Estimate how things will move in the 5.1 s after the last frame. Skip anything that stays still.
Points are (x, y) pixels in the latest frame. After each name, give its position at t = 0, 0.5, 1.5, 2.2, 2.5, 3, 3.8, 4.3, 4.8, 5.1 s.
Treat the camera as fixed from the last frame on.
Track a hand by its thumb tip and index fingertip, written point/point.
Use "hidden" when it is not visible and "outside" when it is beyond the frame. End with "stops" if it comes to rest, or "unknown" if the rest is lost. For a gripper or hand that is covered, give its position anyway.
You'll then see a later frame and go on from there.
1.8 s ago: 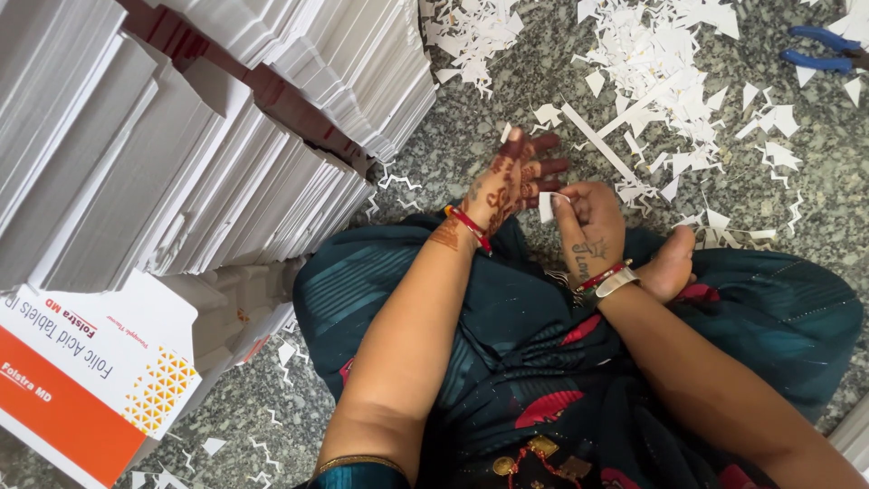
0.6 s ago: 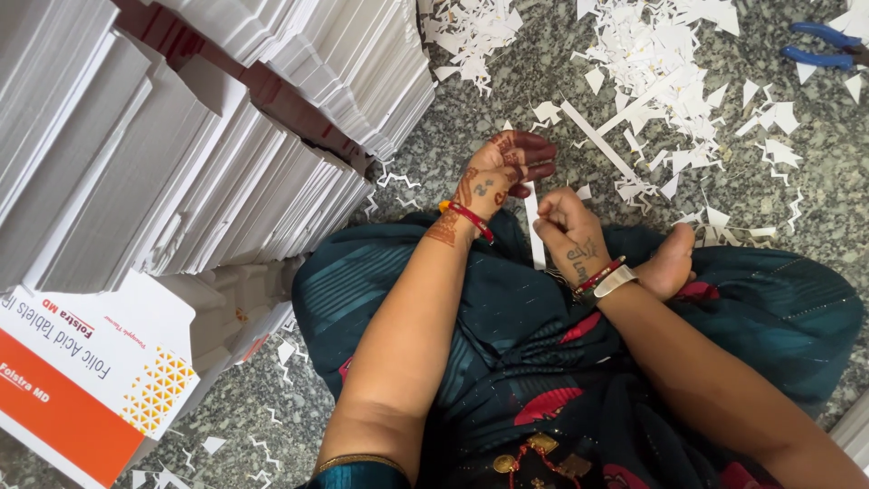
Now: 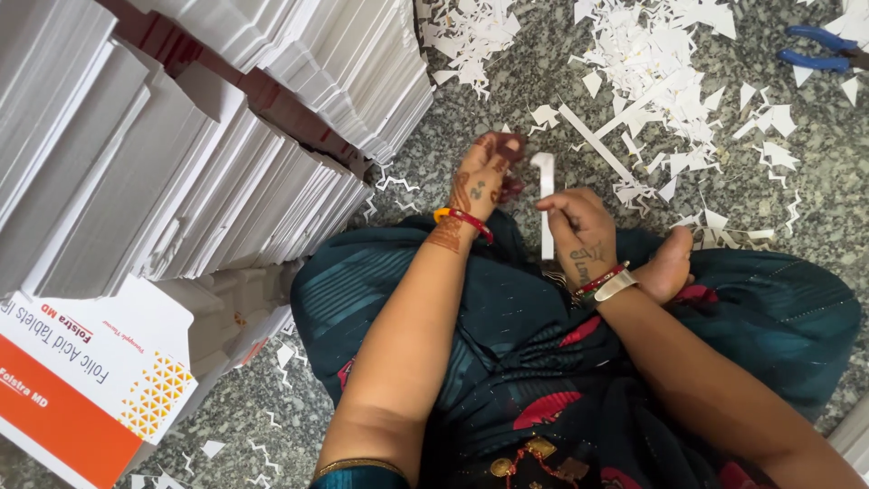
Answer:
white paper strip: (547, 204) (549, 214) (549, 198) (586, 186) (596, 166) (557, 200) (544, 195) (540, 194) (537, 199) (555, 200)
left hand: (522, 148)/(526, 148) (548, 175)/(558, 180) (543, 163)/(554, 159) (558, 184)/(559, 182) (565, 210)/(568, 197) (566, 191)/(574, 192) (546, 175)/(547, 173) (535, 166)/(539, 160) (537, 168)/(537, 163) (546, 182)/(546, 173)
right hand: (552, 214)/(540, 208) (557, 207)/(567, 197) (558, 209)/(547, 195) (570, 199)/(578, 192) (589, 177)/(586, 179) (564, 196)/(556, 194) (553, 205)/(554, 198) (549, 211)/(549, 205) (548, 215)/(549, 207) (559, 204)/(562, 200)

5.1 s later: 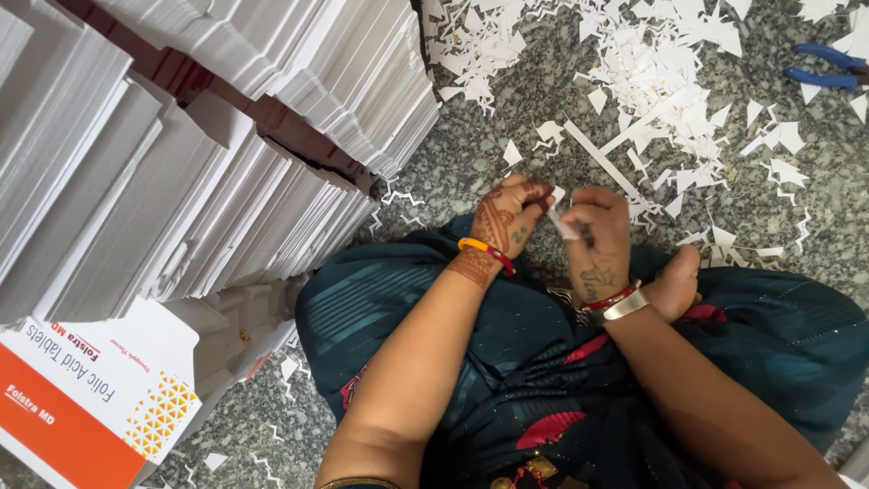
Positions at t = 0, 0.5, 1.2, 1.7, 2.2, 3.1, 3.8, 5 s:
white paper strip: (558, 217) (591, 190) (575, 187) (561, 211) (563, 213) (560, 210) (559, 208) (556, 199)
left hand: (549, 199)/(550, 190) (553, 229)/(563, 214) (552, 202)/(549, 210) (543, 191)/(547, 200) (549, 206)/(543, 208) (547, 207)/(541, 208) (558, 204)/(555, 197) (554, 198)/(551, 200)
right hand: (562, 222)/(564, 218) (591, 193)/(594, 189) (572, 216)/(583, 179) (546, 220)/(555, 193) (552, 216)/(553, 190) (548, 215)/(552, 198) (545, 219)/(557, 189) (555, 208)/(569, 194)

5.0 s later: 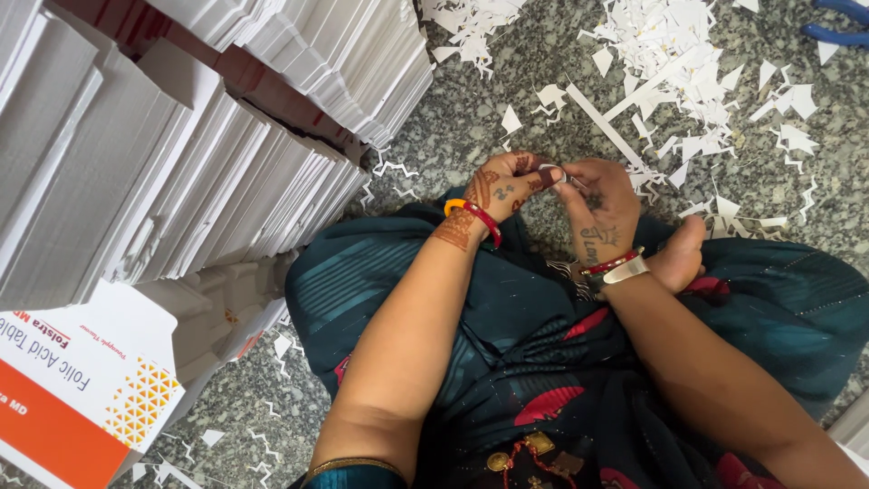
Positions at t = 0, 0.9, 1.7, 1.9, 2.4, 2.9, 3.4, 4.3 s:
white paper strip: (559, 174) (550, 176) (563, 175) (561, 175) (558, 186) (572, 182) (559, 186) (578, 188)
right hand: (558, 184)/(574, 169) (561, 183)/(571, 177) (568, 183)/(576, 167) (568, 184)/(577, 171) (559, 190)/(568, 175) (563, 187)/(579, 175) (549, 200)/(572, 166) (570, 194)/(587, 163)

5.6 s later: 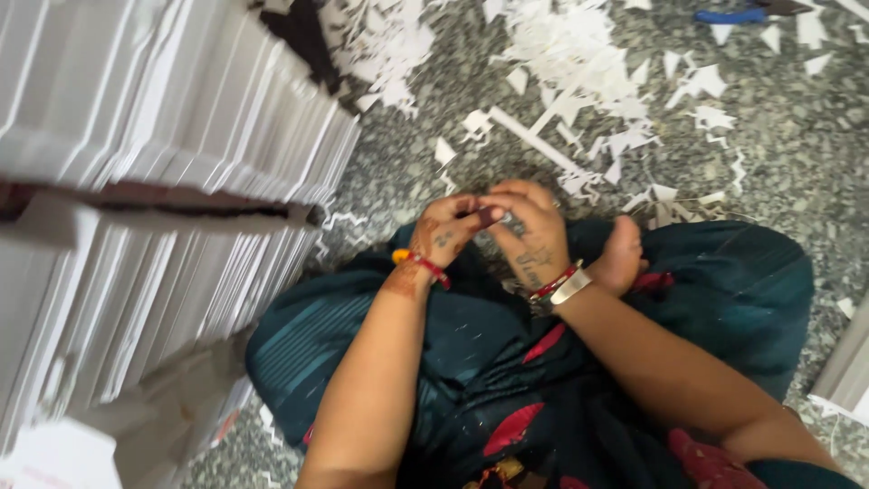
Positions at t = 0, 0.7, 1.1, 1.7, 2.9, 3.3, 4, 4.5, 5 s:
white paper strip: (502, 216) (524, 190) (522, 194) (515, 184) (512, 168) (520, 169) (618, 194) hidden hidden
left hand: (498, 214)/(490, 219) (476, 229)/(454, 169) (465, 218)/(462, 169) (473, 208)/(462, 177) (462, 214)/(460, 206) (456, 219)/(447, 217) (444, 263)/(426, 235) (442, 265)/(411, 240) (439, 256)/(410, 238)
right hand: (493, 221)/(490, 197) (516, 200)/(515, 191) (512, 203)/(509, 194) (506, 191)/(501, 184) (500, 178)/(494, 169) (506, 181)/(502, 169) (611, 203)/(613, 181) (669, 191)/(676, 171) (614, 214)/(604, 203)

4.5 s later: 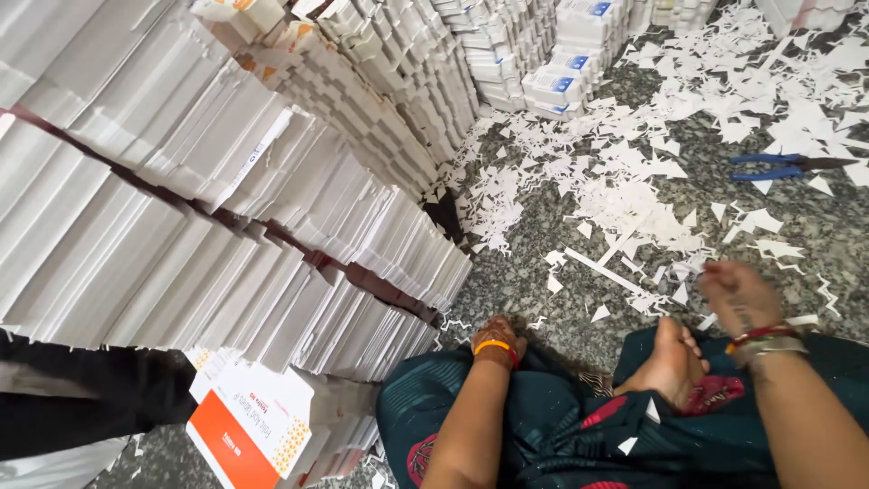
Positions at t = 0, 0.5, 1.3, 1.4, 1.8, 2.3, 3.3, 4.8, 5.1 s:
right hand: (702, 282)/(707, 268) (664, 304)/(656, 297) (649, 306)/(639, 298) stops

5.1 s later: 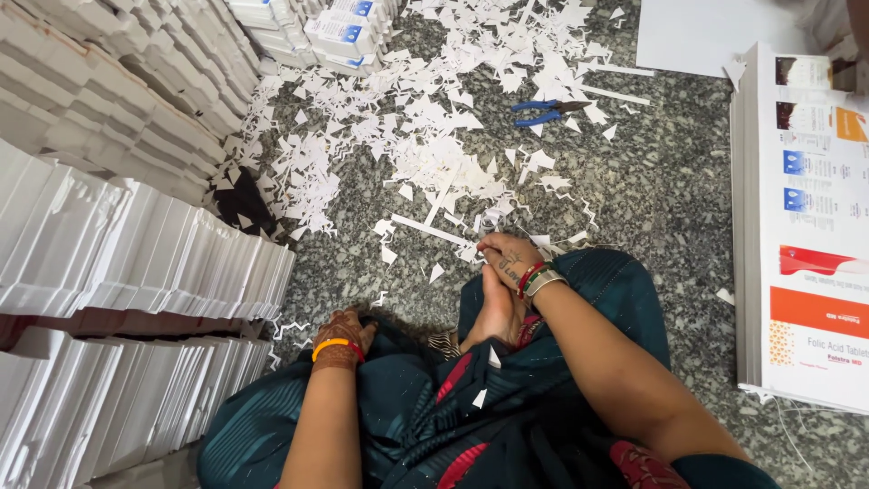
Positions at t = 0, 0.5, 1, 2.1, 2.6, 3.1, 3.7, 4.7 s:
right hand: (487, 252)/(480, 247) (487, 252)/(480, 248) (487, 252)/(479, 248) (476, 251)/(479, 253) (472, 308)/(466, 277) (463, 284)/(466, 282) (466, 317)/(473, 304) (462, 288)/(465, 293)

